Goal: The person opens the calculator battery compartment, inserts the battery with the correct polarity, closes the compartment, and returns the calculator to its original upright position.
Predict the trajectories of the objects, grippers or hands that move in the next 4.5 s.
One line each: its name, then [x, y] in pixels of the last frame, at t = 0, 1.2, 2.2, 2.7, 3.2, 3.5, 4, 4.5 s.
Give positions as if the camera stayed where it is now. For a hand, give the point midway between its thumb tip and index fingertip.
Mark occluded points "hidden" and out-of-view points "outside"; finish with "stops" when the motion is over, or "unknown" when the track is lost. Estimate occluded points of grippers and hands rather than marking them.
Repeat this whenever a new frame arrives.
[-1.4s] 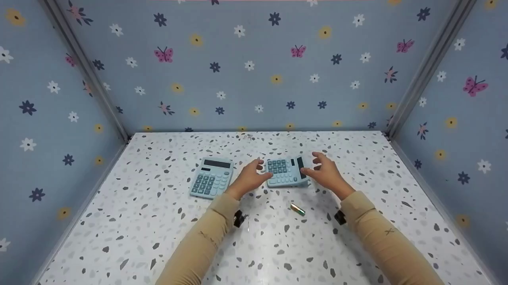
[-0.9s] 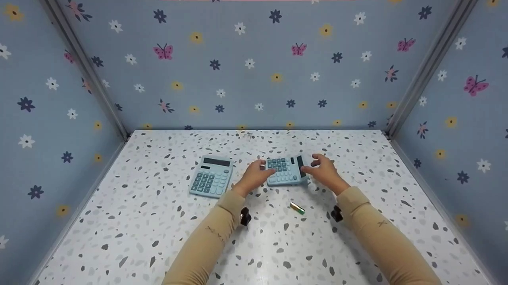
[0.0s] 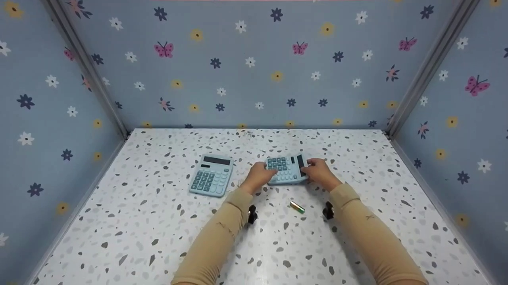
light blue calculator: [287, 169] [287, 163] [287, 169] [286, 179] [287, 186] [286, 186] [284, 184] [281, 169]
left hand: [265, 163] [262, 160] [255, 157] [262, 173] [267, 183] [268, 186] [266, 181] [262, 172]
right hand: [298, 162] [300, 157] [300, 162] [297, 169] [294, 174] [293, 175] [293, 167] [300, 148]

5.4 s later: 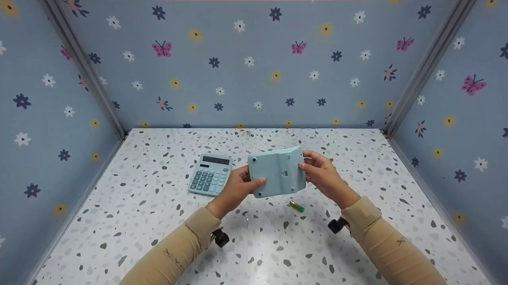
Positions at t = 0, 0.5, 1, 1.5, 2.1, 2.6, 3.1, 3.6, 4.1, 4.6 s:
light blue calculator: [277, 172] [276, 175] [273, 177] [270, 178] stops
right hand: [291, 156] [289, 159] [286, 159] [284, 157] [276, 161] [273, 162] [273, 162] [275, 162] [275, 165] [274, 167]

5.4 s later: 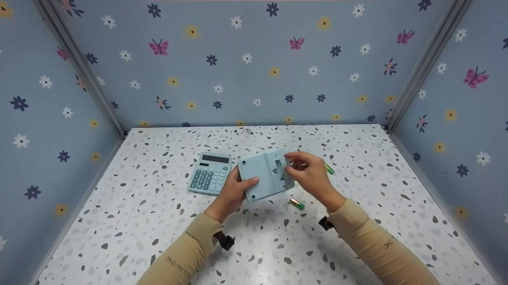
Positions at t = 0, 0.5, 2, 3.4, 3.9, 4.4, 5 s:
small light blue battery cover: [288, 163] [298, 157] [312, 175] [313, 185] hidden hidden hidden
right hand: [279, 158] [290, 152] [306, 168] [306, 182] [306, 180] [301, 178] [290, 188]

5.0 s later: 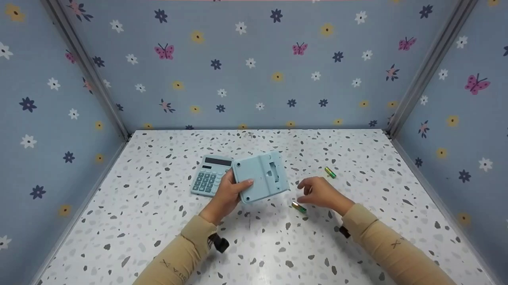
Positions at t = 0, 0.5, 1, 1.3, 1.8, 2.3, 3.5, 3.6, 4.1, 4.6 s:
green and gold battery: [298, 207] [298, 207] [298, 206] [297, 205] [297, 203] [299, 190] [300, 169] [300, 169] [300, 167] [300, 164]
right hand: [292, 191] [288, 198] [289, 203] [289, 203] [288, 201] [289, 188] [291, 168] [291, 168] [291, 165] [292, 163]

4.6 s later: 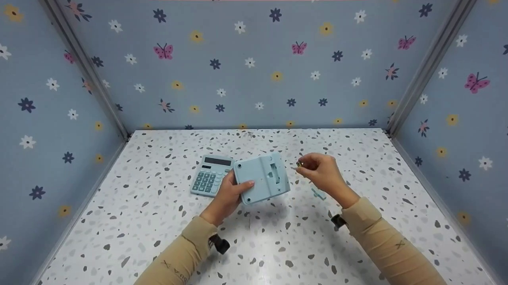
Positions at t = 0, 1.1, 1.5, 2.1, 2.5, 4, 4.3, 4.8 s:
green and gold battery: [300, 164] [286, 167] [283, 169] [281, 174] [282, 175] [285, 177] stops
left hand: [247, 170] [249, 169] [250, 170] [252, 169] [253, 170] [257, 171] stops
right hand: [291, 162] [279, 162] [276, 163] [275, 167] [276, 166] [280, 166] [281, 164] [281, 161]

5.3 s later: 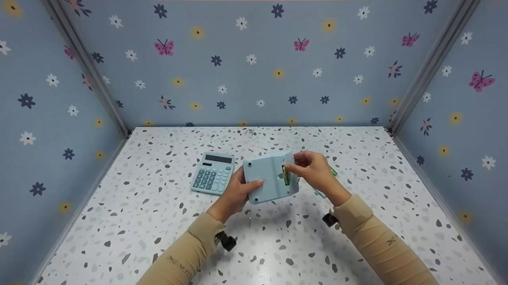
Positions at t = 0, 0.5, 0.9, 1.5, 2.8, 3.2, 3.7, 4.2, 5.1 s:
small light blue battery cover: [319, 193] [319, 193] [319, 193] [319, 193] [319, 193] [319, 192] [317, 192] [316, 192] [311, 176]
right hand: [281, 159] [288, 157] [297, 159] [305, 167] [310, 183] [310, 184] [310, 186] [309, 187] [305, 172]

